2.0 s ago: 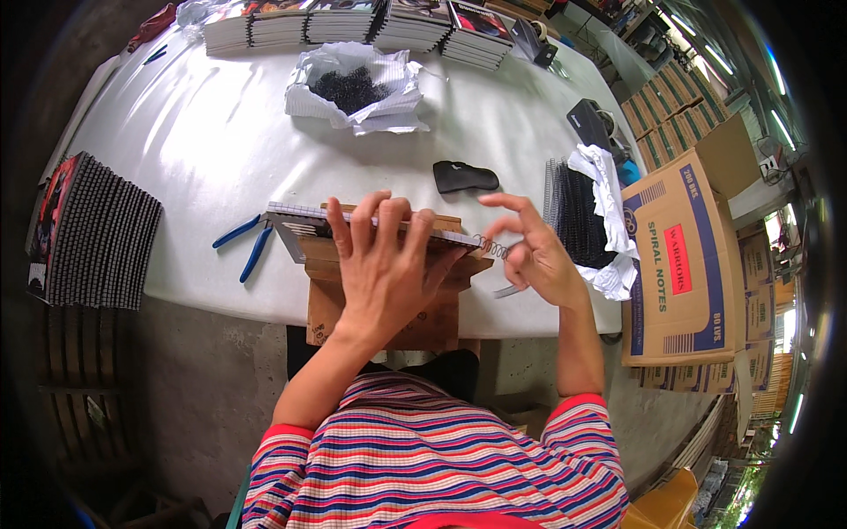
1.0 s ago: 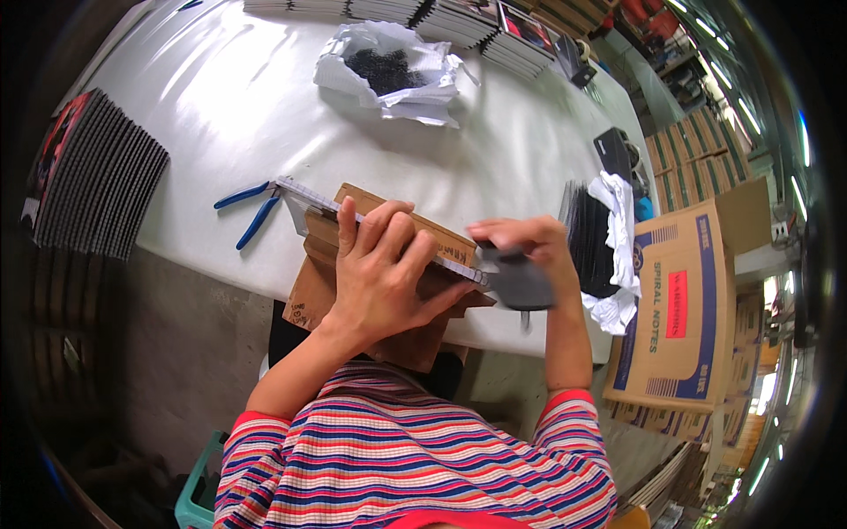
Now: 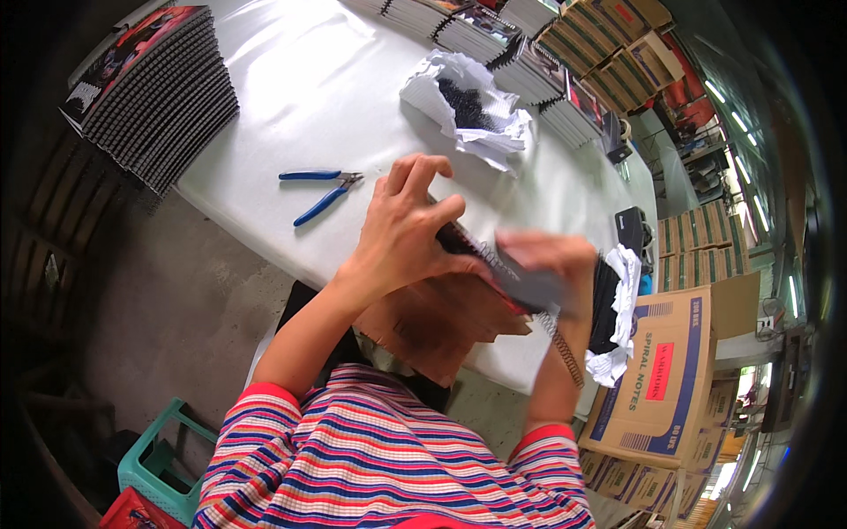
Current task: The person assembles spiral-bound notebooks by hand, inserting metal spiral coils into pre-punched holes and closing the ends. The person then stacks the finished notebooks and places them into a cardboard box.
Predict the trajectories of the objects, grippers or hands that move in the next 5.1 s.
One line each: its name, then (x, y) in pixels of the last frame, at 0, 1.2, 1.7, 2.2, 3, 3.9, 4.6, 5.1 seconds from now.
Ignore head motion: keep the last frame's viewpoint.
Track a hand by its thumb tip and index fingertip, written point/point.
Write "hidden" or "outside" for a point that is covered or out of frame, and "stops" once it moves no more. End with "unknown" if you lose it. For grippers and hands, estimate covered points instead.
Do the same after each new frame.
red and black Warriors spiral notebook: (457, 251) (457, 255) (475, 253) (488, 240) (396, 219) (83, 45) (123, 61) (112, 60)
black metal spiral coil: (527, 298) (471, 250) (484, 244) (400, 229) (330, 222) (159, 35) (171, 65) (154, 75)
black rubber coil-spinning tool: (532, 282) (474, 184) (513, 232) hidden hidden hidden (516, 234) (516, 234)
left hand: (475, 265)/(450, 217) (453, 256)/(398, 176) (475, 179)/(410, 162) (381, 97)/(410, 105) (266, 132)/(278, 120) unknown
right hand: (526, 262)/(519, 253) (461, 200)/(440, 174) (529, 247)/(526, 221) (539, 223)/(550, 181) (498, 206)/(463, 164) outside outside outside

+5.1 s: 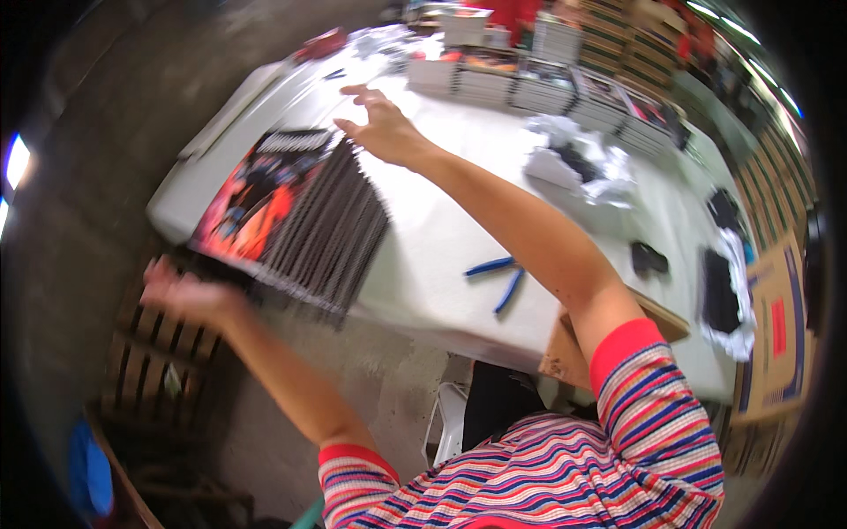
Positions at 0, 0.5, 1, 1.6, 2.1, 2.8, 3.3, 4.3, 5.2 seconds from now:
large Spiral Notes cardboard box: (774, 328) (774, 328) (774, 328) hidden hidden (783, 337) (786, 335) (773, 333) (792, 336)
left hand: (143, 295)/(152, 256) (726, 352)/(728, 306) unknown
right hand: (339, 117)/(347, 94) (755, 356)/(759, 312) unknown

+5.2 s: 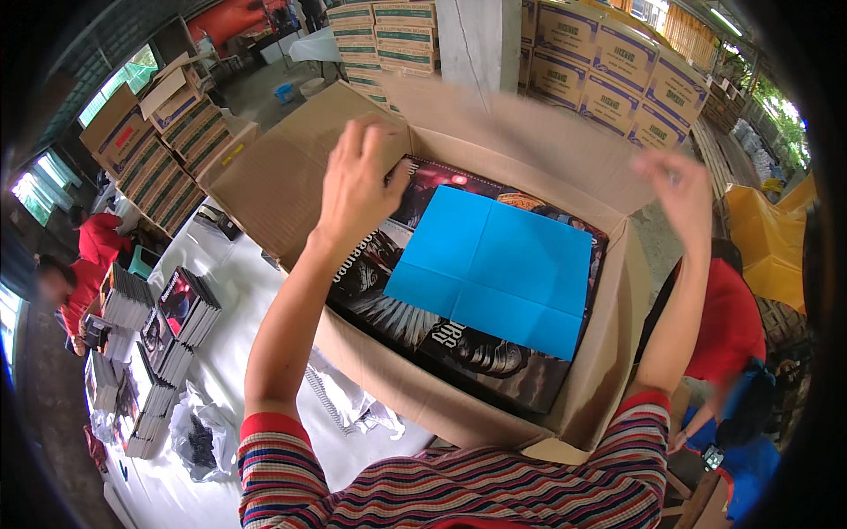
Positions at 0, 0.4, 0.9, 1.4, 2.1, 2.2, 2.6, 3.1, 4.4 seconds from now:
large Spiral Notes cardboard box: (463, 291) (467, 284) (468, 293) (438, 287) stops
blue paper sheet: (492, 268) (492, 268) (492, 268) (493, 263) (497, 256) (498, 255) (500, 251) hidden (492, 255)
stack of unbound notebooks with feather headdress cover: (381, 284) (381, 284) (381, 284) (381, 284) (364, 287) (365, 280) (330, 265) (268, 279) (223, 222)
left hand: (406, 166)/(395, 131) (524, 201)/(525, 137) (497, 179)/(502, 144) (384, 247)/(350, 241) (380, 244)/(381, 267) (379, 238)/(381, 260) (372, 222)/(373, 244) (377, 228)/(382, 235) (159, 208)/(179, 199)
right hand: (632, 172)/(632, 147) (589, 186)/(602, 185) (622, 171)/(620, 167) (500, 329)/(465, 269) unknown

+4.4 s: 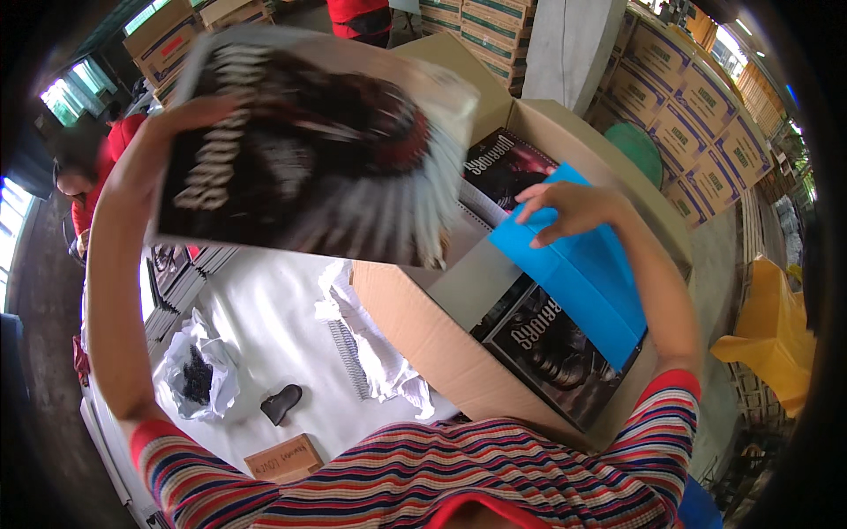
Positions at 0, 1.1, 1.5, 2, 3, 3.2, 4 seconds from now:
blue-handled pliers: hidden (241, 494) (241, 494) hidden hidden (226, 430) (211, 456)
blue paper sheet: (582, 264) (565, 282) stops
stack of unbound notebooks with feather headdress cover: (318, 152) (208, 270) (129, 371) outside outside (200, 512) (245, 477)
loose white punched pages: (470, 275) (407, 211) (324, 293) outside outside outside hidden
left hand: (214, 116)/(241, 110) (175, 327)/(183, 304) (40, 411)/(33, 383) outside outside outside (239, 513)/(242, 516)
right hand: (534, 239)/(521, 217) (425, 142)/(415, 136) (326, 82)/(320, 66) (169, 452)/(163, 439) (246, 449)/(235, 454) (244, 412)/(230, 407) (234, 433)/(219, 428)

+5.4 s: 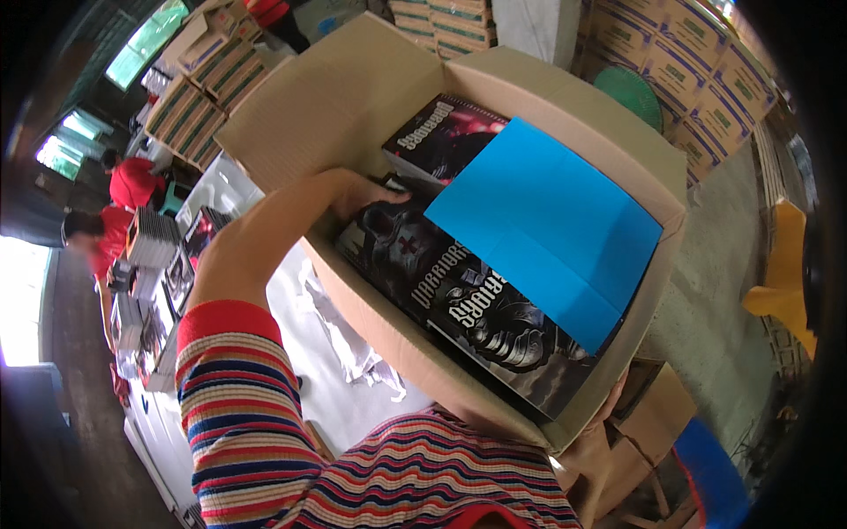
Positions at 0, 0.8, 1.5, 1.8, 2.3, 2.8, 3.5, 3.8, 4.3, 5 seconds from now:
blue paper sheet: (549, 227) (549, 227) (549, 227) (549, 227) (549, 227) (549, 227) (622, 115) (664, 125) (652, 119) (566, 171)
stack of unbound notebooks with armored knight cover: (510, 333) (510, 333) (510, 333) (510, 333) (510, 333) (510, 333) (510, 333) (510, 333) (531, 318) (524, 317)
left hand: (410, 200)/(399, 228) (444, 200)/(428, 173) (418, 174)/(404, 143) unknown
right hand: (534, 420)/(617, 350) (538, 434)/(586, 367) (494, 365)/(501, 302) (500, 362)/(507, 305) (576, 414)/(591, 360) (584, 326)/(539, 267) (702, 230)/(699, 183) (734, 252)/(739, 219) (706, 256)/(714, 228) (632, 263)/(615, 218)

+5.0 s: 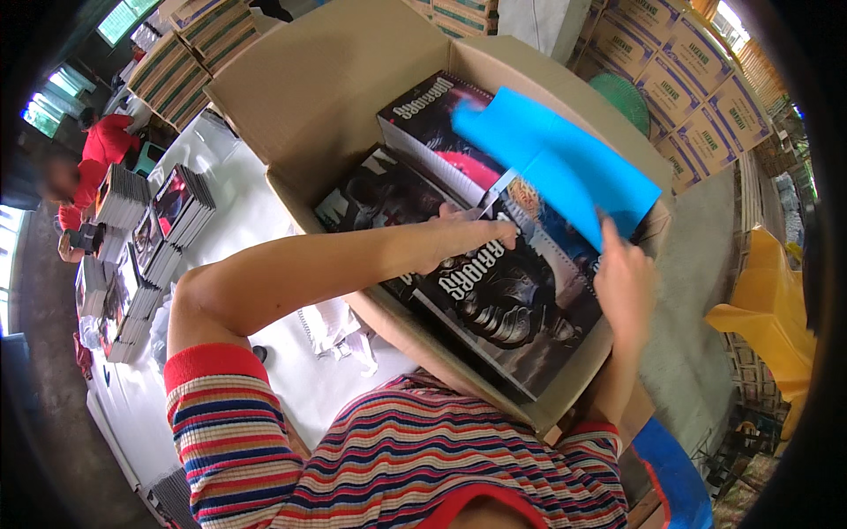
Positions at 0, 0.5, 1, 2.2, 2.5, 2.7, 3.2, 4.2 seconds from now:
blue paper sheet: (559, 161) (568, 145) (562, 151) (548, 163) (525, 215) (483, 275) stops
stack of unbound notebooks with armored knight cover: (507, 298) (511, 293) (506, 297) (96, 372) (157, 458) (184, 476) (230, 501) (191, 480)
left hand: (510, 245)/(482, 229) (566, 258)/(541, 245) (551, 255)/(534, 249) (89, 456)/(82, 430) (155, 511)/(149, 494) (181, 516)/(177, 504) (234, 526)/(235, 514) (172, 487)/(175, 481)
right hand: (613, 257)/(602, 212) (629, 252)/(623, 203) (625, 253)/(614, 208) (590, 251)/(584, 219) (576, 291)/(556, 228) (366, 405)/(292, 347) (197, 465)/(202, 433) (204, 485)/(206, 477)

